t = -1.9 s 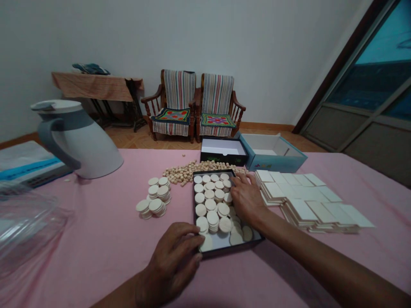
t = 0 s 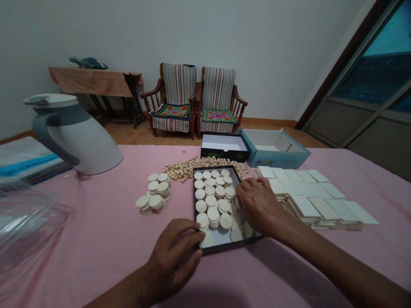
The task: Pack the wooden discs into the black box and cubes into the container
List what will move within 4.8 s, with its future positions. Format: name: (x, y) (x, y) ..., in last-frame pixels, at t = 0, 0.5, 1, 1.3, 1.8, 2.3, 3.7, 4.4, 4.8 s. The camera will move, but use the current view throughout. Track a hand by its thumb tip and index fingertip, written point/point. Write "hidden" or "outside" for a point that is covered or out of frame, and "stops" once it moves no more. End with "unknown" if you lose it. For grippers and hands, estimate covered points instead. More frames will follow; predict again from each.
left hand: (193, 250)/(203, 238) (194, 250)/(203, 237) (194, 250)/(203, 238) (194, 250)/(203, 239) (193, 251)/(202, 238) (193, 251)/(202, 238) (194, 251)/(203, 238) (193, 252)/(202, 237) (220, 231)/(223, 227)
right hand: (245, 204)/(239, 199) (241, 206)/(234, 203) (244, 218)/(239, 216) (244, 223)/(239, 218) (241, 199)/(240, 203) (238, 203)/(239, 207) (246, 209)/(243, 212) (244, 230)/(242, 228) (244, 230)/(241, 226)

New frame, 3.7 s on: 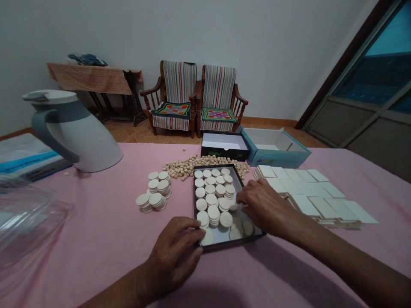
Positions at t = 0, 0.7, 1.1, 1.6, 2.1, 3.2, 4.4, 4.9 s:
left hand: (194, 248)/(204, 235) (194, 249)/(203, 235) (221, 229)/(223, 225) (229, 236)/(228, 208) (227, 223)/(226, 205) (228, 222)/(225, 205) (228, 222)/(228, 201) (228, 222)/(227, 200)
right hand: (247, 208)/(243, 210) (244, 228)/(243, 227) (244, 228)/(241, 224) (247, 230)/(239, 222) (247, 229)/(240, 221) (240, 198)/(239, 199) (240, 192)/(239, 192) (240, 180)/(236, 176)

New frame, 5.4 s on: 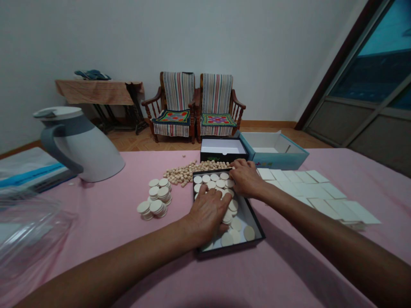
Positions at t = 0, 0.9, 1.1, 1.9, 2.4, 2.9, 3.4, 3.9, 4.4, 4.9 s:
round wooden disc: hidden hidden (233, 181) (234, 173) (243, 172) (242, 174) (242, 174) (238, 176) hidden hidden
left hand: (227, 227)/(227, 205) (227, 227)/(226, 205) (227, 227)/(226, 205) (196, 182)/(200, 180) (209, 185)/(215, 187) (207, 186)/(212, 187) (211, 185)/(221, 183) (213, 185)/(224, 183) (196, 186)/(209, 180) (163, 230)/(174, 220)
right hand: (237, 184)/(232, 181) (233, 187)/(231, 182) (236, 184)/(233, 179) (237, 178)/(236, 174) (244, 177)/(246, 173) (244, 180)/(245, 176) (244, 181)/(244, 177) (240, 182)/(239, 178) (233, 183)/(227, 178) (242, 206)/(240, 205)

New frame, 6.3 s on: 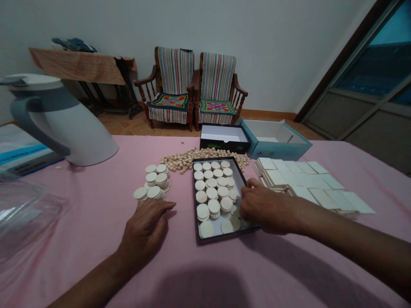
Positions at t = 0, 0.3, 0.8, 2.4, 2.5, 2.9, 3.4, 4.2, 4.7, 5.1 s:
round wooden disc: (227, 227) (227, 227) (227, 227) (227, 227) (227, 227) hidden hidden hidden (241, 223) (237, 191)
left hand: (167, 215)/(174, 208) (167, 215)/(174, 208) (167, 214)/(173, 208) (163, 217)/(172, 211) (163, 217)/(173, 211) (164, 218)/(173, 213) (164, 218)/(173, 214) (172, 238)/(190, 224) (180, 246)/(200, 233) (178, 246)/(199, 233)
right hand: (256, 215)/(258, 222) (262, 218)/(259, 229) (265, 219)/(266, 231) (236, 194)/(233, 193) (237, 194)/(235, 195) (228, 236)/(233, 242) unknown

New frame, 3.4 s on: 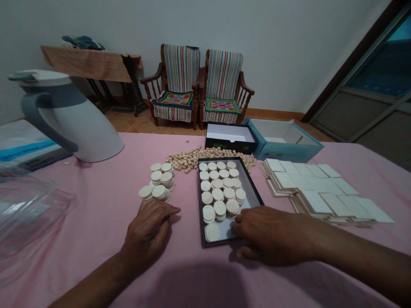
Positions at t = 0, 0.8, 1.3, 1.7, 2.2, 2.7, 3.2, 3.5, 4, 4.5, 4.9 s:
round wooden disc: hidden hidden (249, 227) (244, 193) (240, 191) hidden hidden hidden hidden hidden hidden
round wooden disc: hidden hidden hidden (253, 227) (253, 227) (253, 227) (248, 224) (247, 216) (246, 203) (245, 190) (239, 191)
left hand: (170, 219)/(179, 214) (178, 240)/(196, 227) (185, 248)/(207, 236) stops

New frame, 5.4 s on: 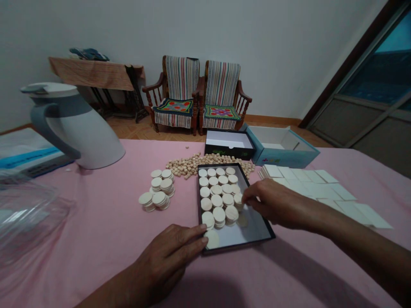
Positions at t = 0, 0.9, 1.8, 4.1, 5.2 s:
left hand: (187, 255)/(205, 242) (186, 256)/(205, 243) (186, 256)/(205, 243) (178, 256)/(202, 236) (122, 230)/(127, 207)
right hand: (255, 202)/(249, 210) (259, 223)/(249, 226) (258, 222)/(242, 223) (235, 172)/(231, 173) (165, 223)/(168, 209)

